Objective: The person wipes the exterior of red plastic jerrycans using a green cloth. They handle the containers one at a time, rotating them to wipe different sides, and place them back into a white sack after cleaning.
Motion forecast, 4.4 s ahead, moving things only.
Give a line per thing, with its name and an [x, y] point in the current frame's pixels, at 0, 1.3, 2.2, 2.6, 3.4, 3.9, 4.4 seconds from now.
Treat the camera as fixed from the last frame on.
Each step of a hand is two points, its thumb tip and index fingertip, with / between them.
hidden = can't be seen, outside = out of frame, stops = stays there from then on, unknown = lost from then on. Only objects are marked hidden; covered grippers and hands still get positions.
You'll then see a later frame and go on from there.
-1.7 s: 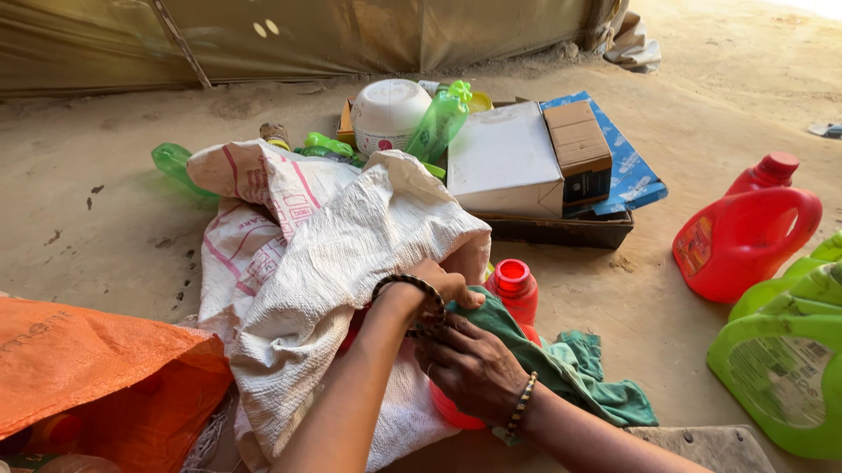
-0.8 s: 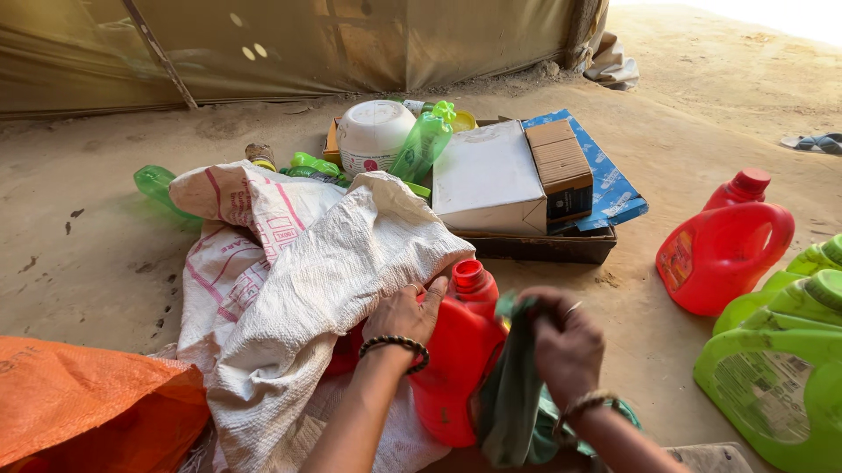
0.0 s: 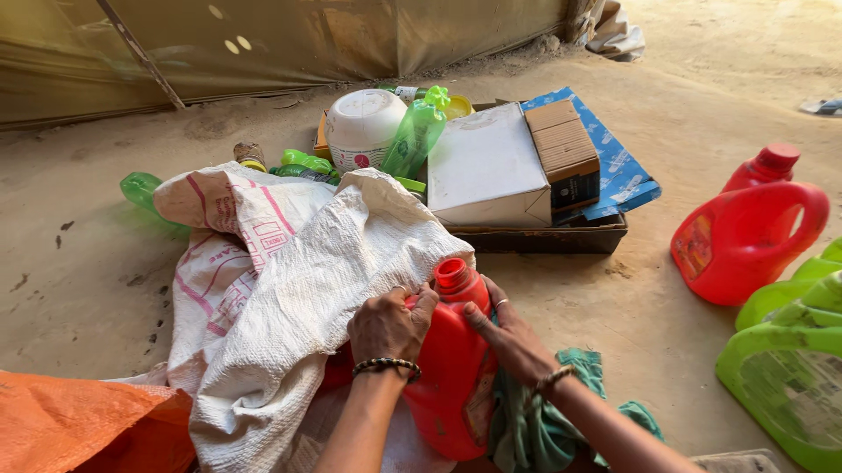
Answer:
green cloth: [546, 410] [557, 394] [564, 407] [562, 421] [545, 425] [566, 415] [569, 405]
left hand: [430, 287]/[412, 301] [421, 281]/[404, 304] [410, 280]/[398, 306] [412, 281]/[399, 307] [415, 283]/[401, 306] [418, 285]/[403, 310] [411, 285]/[401, 315]
right hand: [470, 308]/[480, 274] [422, 370]/[448, 297] [467, 355]/[453, 305] [508, 334]/[493, 312] [516, 334]/[504, 325] [497, 335]/[479, 317] [475, 335]/[479, 301]

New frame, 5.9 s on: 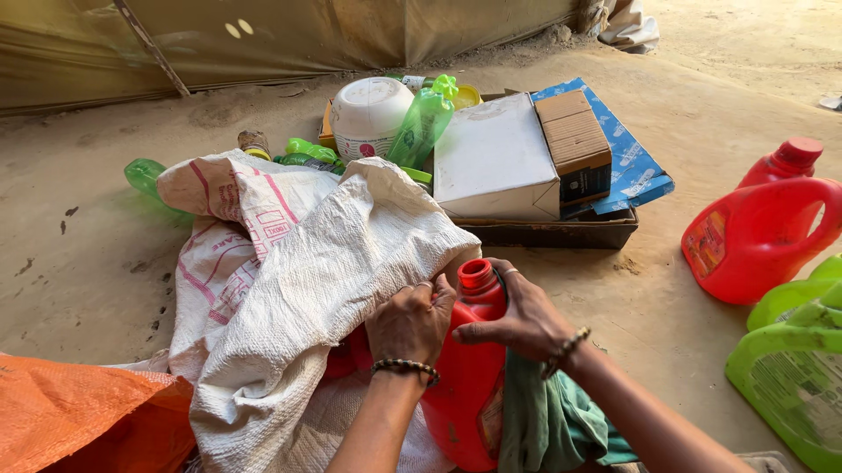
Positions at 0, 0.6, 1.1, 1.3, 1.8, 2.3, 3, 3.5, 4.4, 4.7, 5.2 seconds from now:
uncapped red plastic jerrycan: [467, 368] [465, 369] [482, 356] [473, 367] [482, 344] [503, 361] [512, 339] [501, 324] [509, 338] [489, 352] [493, 350]
green cloth: [546, 410] [588, 406] [557, 410] [569, 403] [584, 395] [590, 419] [593, 416] [597, 407] [581, 402] [565, 396] [570, 401]
left hand: [445, 279]/[430, 304] [431, 278]/[422, 311] [432, 289]/[419, 289] [436, 286]/[434, 266] [439, 272]/[433, 269] [466, 257]/[476, 257] [503, 316]/[492, 273] [465, 260]/[451, 266] [491, 246]/[489, 254] [482, 256]/[485, 246] [507, 240]/[502, 255]
right hand: [460, 335]/[477, 265] [483, 354]/[479, 315] [518, 296]/[515, 267] [461, 329]/[437, 292] [502, 385]/[480, 367] [485, 350]/[480, 296] [554, 343]/[548, 316] [482, 315]/[478, 293] [594, 314]/[577, 295] [519, 277]/[510, 256] [525, 295]/[520, 287]

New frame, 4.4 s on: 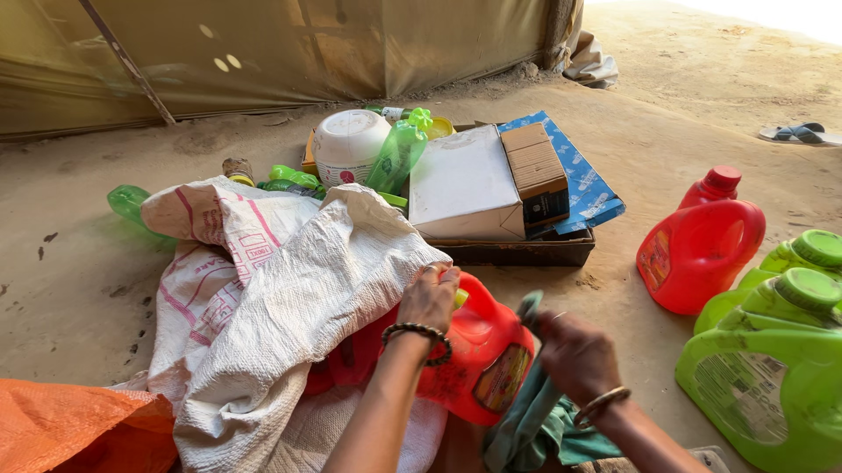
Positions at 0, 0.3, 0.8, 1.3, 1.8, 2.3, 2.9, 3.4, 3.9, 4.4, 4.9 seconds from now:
uncapped red plastic jerrycan: [471, 351] [454, 365] [456, 363] [446, 345] [435, 355] [438, 360] [443, 350] [427, 355] [420, 364] [434, 371] [428, 367]
green cloth: [537, 407] [515, 397] [525, 406] [526, 417] [510, 408] [511, 411] [524, 402] [507, 414] [496, 403] [523, 407] [513, 410]
left hand: [452, 267]/[452, 275] [445, 276]/[449, 268] [465, 261]/[463, 275] [414, 263]/[417, 276] [433, 258]/[427, 262] [448, 255]/[441, 263] [410, 269]/[412, 277] [400, 277]/[404, 284] [418, 295]/[399, 299] [443, 312]/[410, 296] [443, 311]/[419, 303]
right hand: [545, 326]/[530, 310] [474, 293]/[465, 275] [483, 310]/[479, 304] [540, 357]/[539, 359] [440, 358]/[436, 292] [478, 395]/[451, 310] [499, 314]/[505, 294] [475, 342]/[465, 317] [459, 310]/[461, 292] [499, 302]/[492, 311] [456, 311]/[453, 298]

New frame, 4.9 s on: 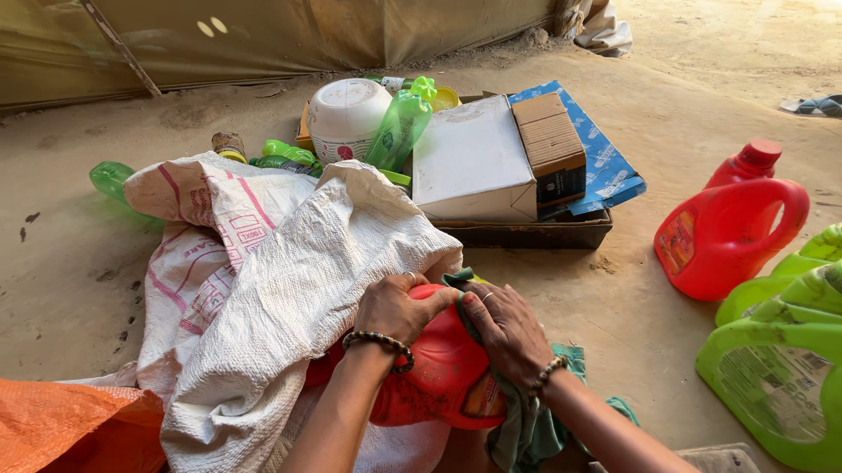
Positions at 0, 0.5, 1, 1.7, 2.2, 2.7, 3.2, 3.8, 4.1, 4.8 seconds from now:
uncapped red plastic jerrycan: [439, 360] [435, 356] [441, 355] [446, 346] [435, 349] [430, 346] [435, 340] [438, 345] [444, 347] [461, 359]
green cloth: [533, 407] [560, 395] [557, 392] [542, 388] [547, 389] [548, 386] [555, 390] [549, 414] [567, 404] [574, 406]
left hand: [457, 299]/[430, 290] [414, 281]/[401, 300] [431, 278]/[407, 279] [420, 284]/[398, 286] [401, 282]/[383, 286] [410, 272]/[394, 272] [408, 270]/[392, 272] [414, 272]/[399, 272] [408, 273]/[393, 281] [458, 296]/[449, 280]
right hand: [472, 299]/[467, 284] [482, 331]/[488, 305] [459, 389]/[442, 356] [439, 414]/[423, 376] [485, 417]/[485, 363] [462, 314]/[465, 283] [530, 415]/[493, 385] [482, 297]/[484, 277] [508, 337]/[503, 336] [474, 352]/[459, 323]

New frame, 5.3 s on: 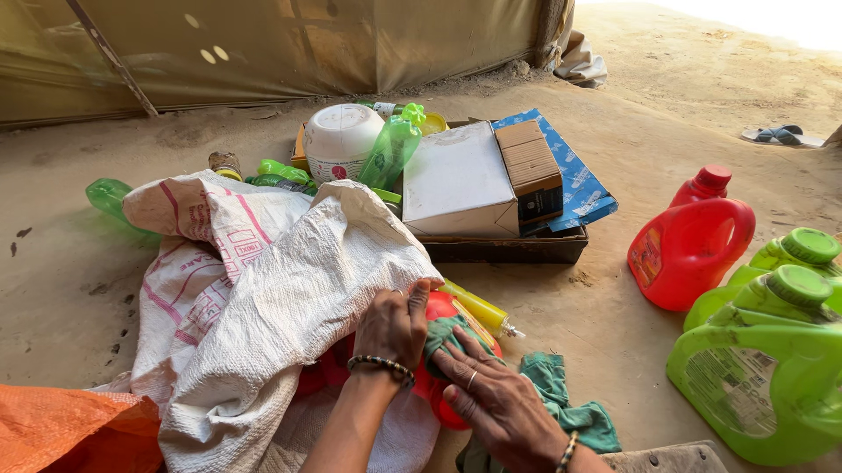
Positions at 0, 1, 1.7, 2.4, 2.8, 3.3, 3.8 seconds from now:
uncapped red plastic jerrycan: [445, 355] [455, 348] [447, 346] [458, 345] [459, 339] [447, 345] [428, 342]
green cloth: [546, 394] [524, 407] [521, 407] [524, 402] [526, 397] [518, 413] [507, 409]
left hand: [421, 278]/[408, 320] [445, 252]/[434, 305] [441, 248]/[427, 303] [448, 246]/[433, 294] [445, 248]/[429, 301] [430, 258]/[429, 287] [405, 265]/[388, 316]
right hand: [455, 388]/[442, 350] [490, 351]/[476, 341] [464, 352]/[463, 349] [453, 336]/[465, 317] [474, 314]/[481, 305] [486, 342]/[469, 319] [472, 323]/[451, 313]

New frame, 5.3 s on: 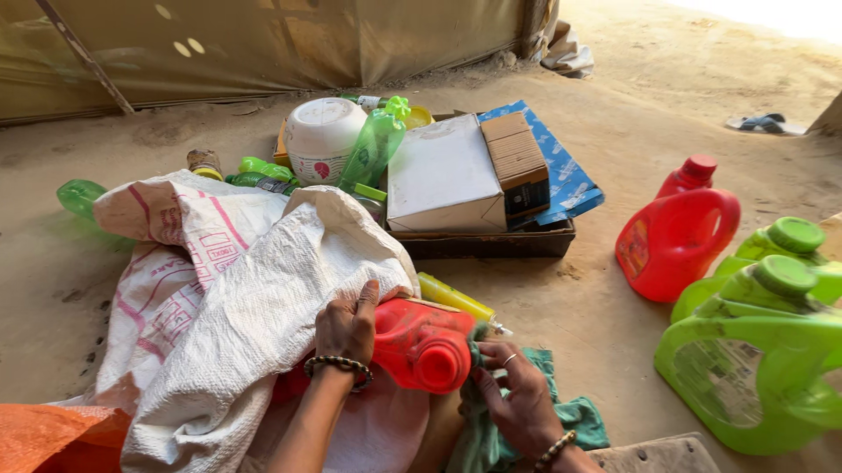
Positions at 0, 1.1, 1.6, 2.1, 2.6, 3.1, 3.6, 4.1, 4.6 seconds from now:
uncapped red plastic jerrycan: [418, 344] [436, 385] [434, 386] [416, 394] [416, 389] [414, 388] [416, 387] [410, 397] [401, 386]
green cloth: [513, 414] [510, 406] [482, 412] [527, 398] [493, 403] [509, 407] [523, 399] [502, 419] [529, 402]
left hand: [373, 278]/[367, 317] [404, 285]/[399, 304] [401, 284]/[396, 305] [395, 283]/[390, 303] [382, 294]/[383, 319] [372, 299]/[377, 324] [366, 298]/[376, 327] [364, 299]/[375, 329] [343, 299]/[354, 332]
right hand: [482, 367]/[476, 346] [462, 338]/[474, 289] [469, 349]/[464, 326] [418, 362]/[426, 302] [480, 356]/[457, 344] [444, 334]/[452, 294] [457, 337]/[455, 320] [408, 326]/[406, 318] [444, 408]/[436, 349]

